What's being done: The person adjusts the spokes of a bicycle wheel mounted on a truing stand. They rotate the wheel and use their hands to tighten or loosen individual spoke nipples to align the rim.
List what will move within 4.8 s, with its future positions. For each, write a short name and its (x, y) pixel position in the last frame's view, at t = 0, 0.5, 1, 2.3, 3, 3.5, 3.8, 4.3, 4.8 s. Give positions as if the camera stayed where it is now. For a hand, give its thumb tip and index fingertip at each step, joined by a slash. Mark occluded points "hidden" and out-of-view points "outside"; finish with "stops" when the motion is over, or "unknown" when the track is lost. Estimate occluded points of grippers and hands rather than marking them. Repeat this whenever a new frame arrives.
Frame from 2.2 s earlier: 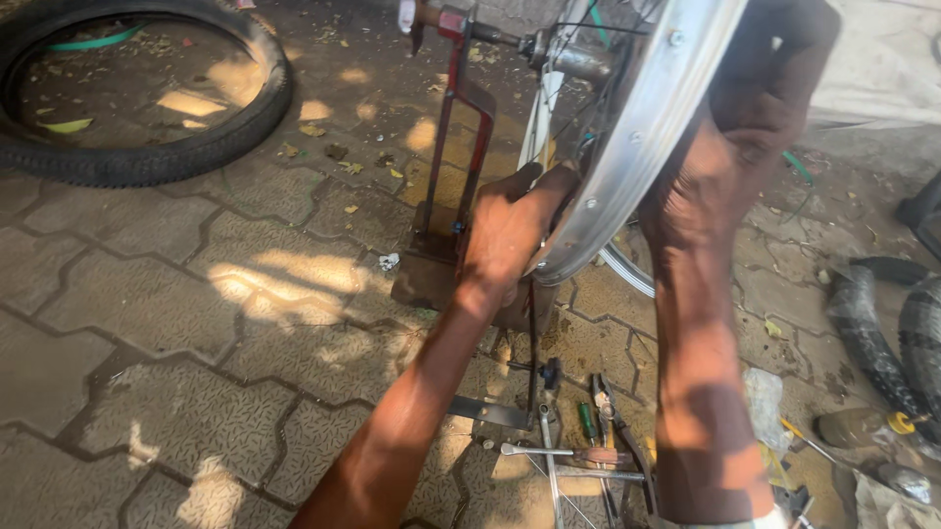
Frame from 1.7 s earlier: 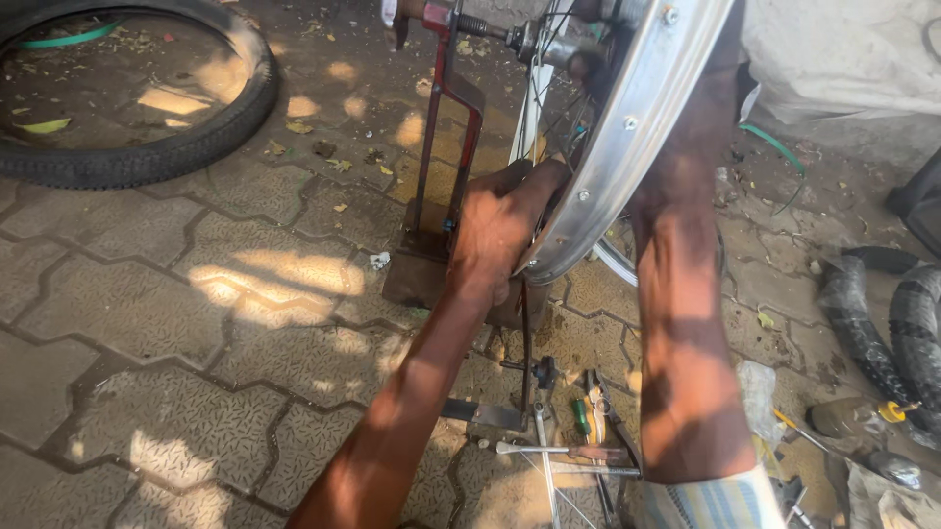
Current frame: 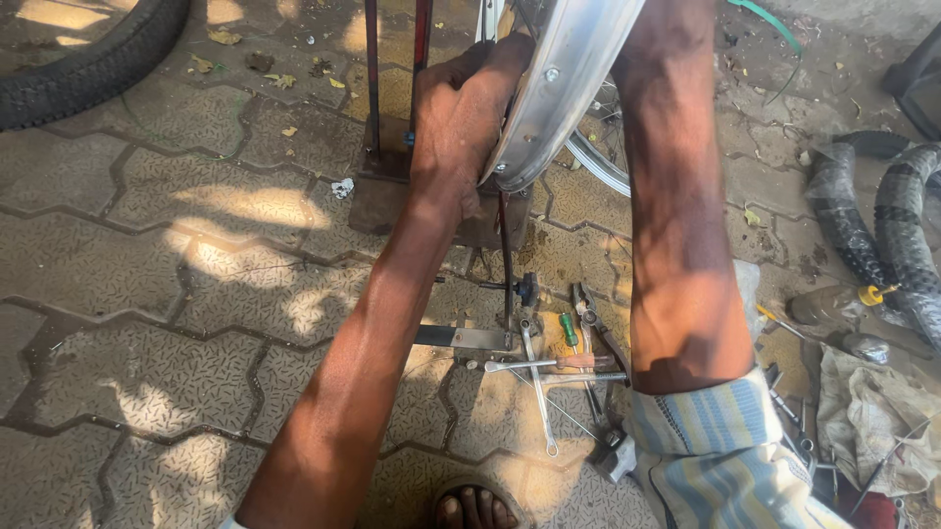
silver spoked bicycle wheel: (559, 73) (557, 70) (565, 69) outside outside outside outside (590, 6) (586, 2)
left hand: (514, 78)/(514, 80) (503, 74)/(515, 109) (517, 80)/(520, 108) (497, 101)/(499, 134) (511, 91)/(515, 90) (501, 82)/(507, 82) (507, 71)/(511, 116) (496, 69)/(503, 134) (526, 38)/(531, 80)

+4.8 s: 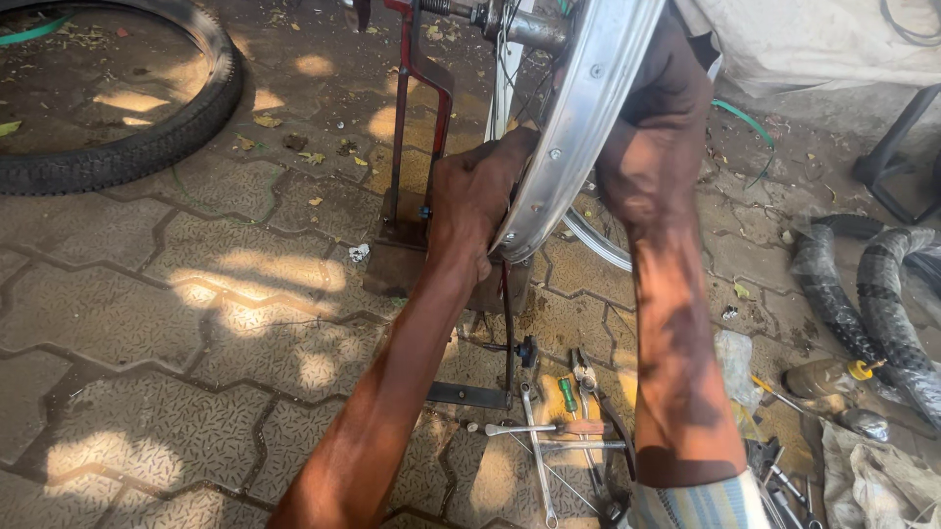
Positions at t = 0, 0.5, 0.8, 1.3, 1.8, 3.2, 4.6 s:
silver spoked bicycle wheel: (576, 112) (578, 108) (580, 107) (582, 105) (582, 113) (569, 146) (550, 158)
left hand: (527, 135)/(532, 166) (528, 137)/(526, 171) (526, 133)/(519, 166) (512, 170)/(480, 159) (527, 173)/(503, 127) (530, 160)/(494, 114) (524, 78)/(530, 81)
right hand: (568, 97)/(593, 96) (615, 41)/(585, 40) (573, 86)/(598, 91) (604, 73)/outside (610, 29)/(603, 6) unknown

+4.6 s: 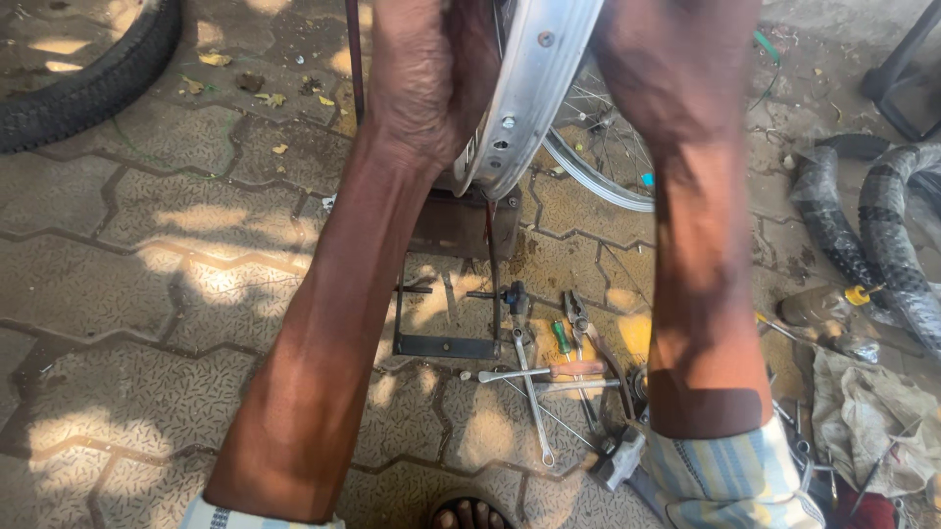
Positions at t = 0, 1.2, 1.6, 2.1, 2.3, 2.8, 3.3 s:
silver spoked bicycle wheel: (532, 81) (543, 46) (551, 37) (568, 21) (567, 10) outside outside
left hand: outside outside outside (533, 90)/(541, 67) (539, 58)/(529, 21) outside outside
right hand: (581, 5)/outside outside outside outside outside outside outside

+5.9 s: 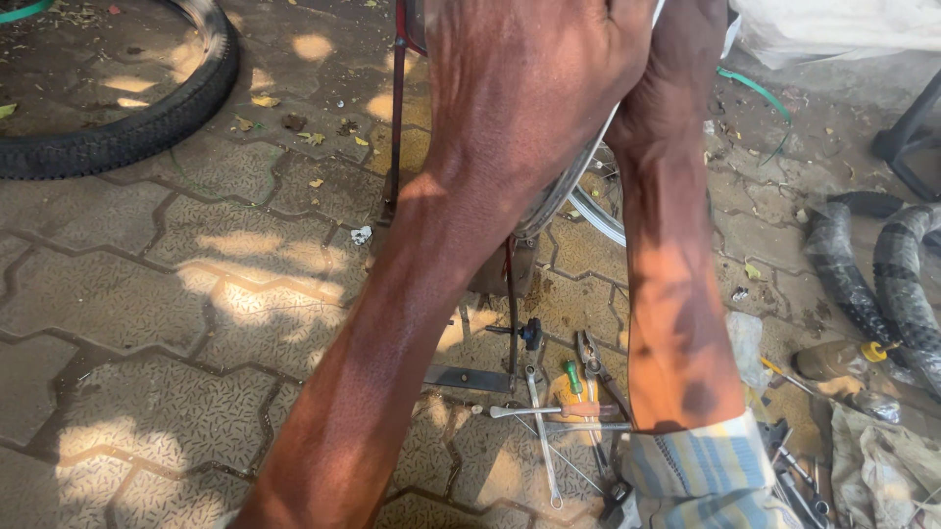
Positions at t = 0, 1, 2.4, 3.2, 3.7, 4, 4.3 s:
silver spoked bicycle wheel: (591, 154) (593, 143) (591, 154) (596, 27) (591, 13) (588, 24) (591, 26)
left hand: outside outside/(598, 11) outside outside outside/(581, 36) outside outside
right hand: outside (628, 8)/outside (613, 5)/outside (597, 11)/outside (572, 45)/outside (538, 14)/outside (594, 17)/outside

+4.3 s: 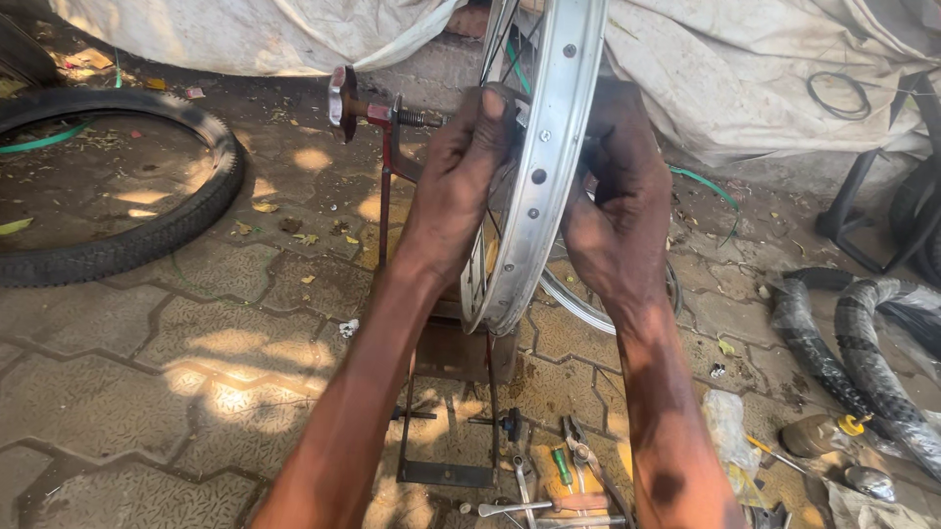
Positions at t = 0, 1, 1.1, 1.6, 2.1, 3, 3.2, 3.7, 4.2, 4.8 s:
silver spoked bicycle wheel: (541, 159) (552, 153) (551, 151) (569, 130) (575, 154) (554, 171) (565, 157) (575, 156) (576, 149) (559, 150)
left hand: (493, 106)/(517, 110) (570, 211)/(521, 108) (570, 212)/(518, 112) (563, 135)/(538, 71) (570, 141)/(542, 79) (532, 218)/(503, 143) (547, 195)/(529, 123) (559, 167)/(541, 98) (566, 160)/(553, 92) (542, 213)/(528, 155)
right hand: (543, 154)/(551, 132) (558, 132)/(580, 151) (555, 130)/(581, 145) (542, 133)/(522, 128) (541, 120)/(558, 100) (554, 137)/(577, 111) (573, 134)/(569, 104) (591, 115)/(586, 76) (558, 109)/(575, 80) (571, 106)/(579, 68)

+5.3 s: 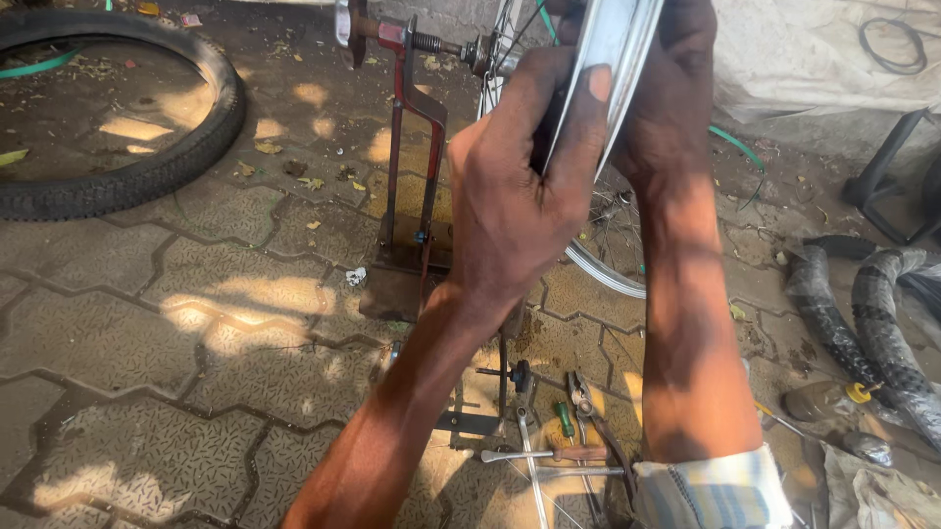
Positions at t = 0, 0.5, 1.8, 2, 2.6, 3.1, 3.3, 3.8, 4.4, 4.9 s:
silver spoked bicycle wheel: (606, 81) (622, 111) (611, 113) (610, 112) (607, 112) (609, 112) (603, 118) (610, 55) (602, 138) (586, 174)
left hand: (592, 82)/(595, 58) (619, 23)/outside (615, 21)/outside (611, 12)/outside (612, 16)/outside (620, 24)/outside outside (610, 61)/outside (604, 78)/(600, 38) (590, 69)/(578, 98)
right hand: (623, 4)/outside (580, 52)/(599, 2) (597, 34)/outside (596, 38)/outside outside/(571, 12) (611, 10)/outside (596, 36)/outside (607, 38)/outside (626, 55)/(608, 36) (635, 59)/(620, 48)

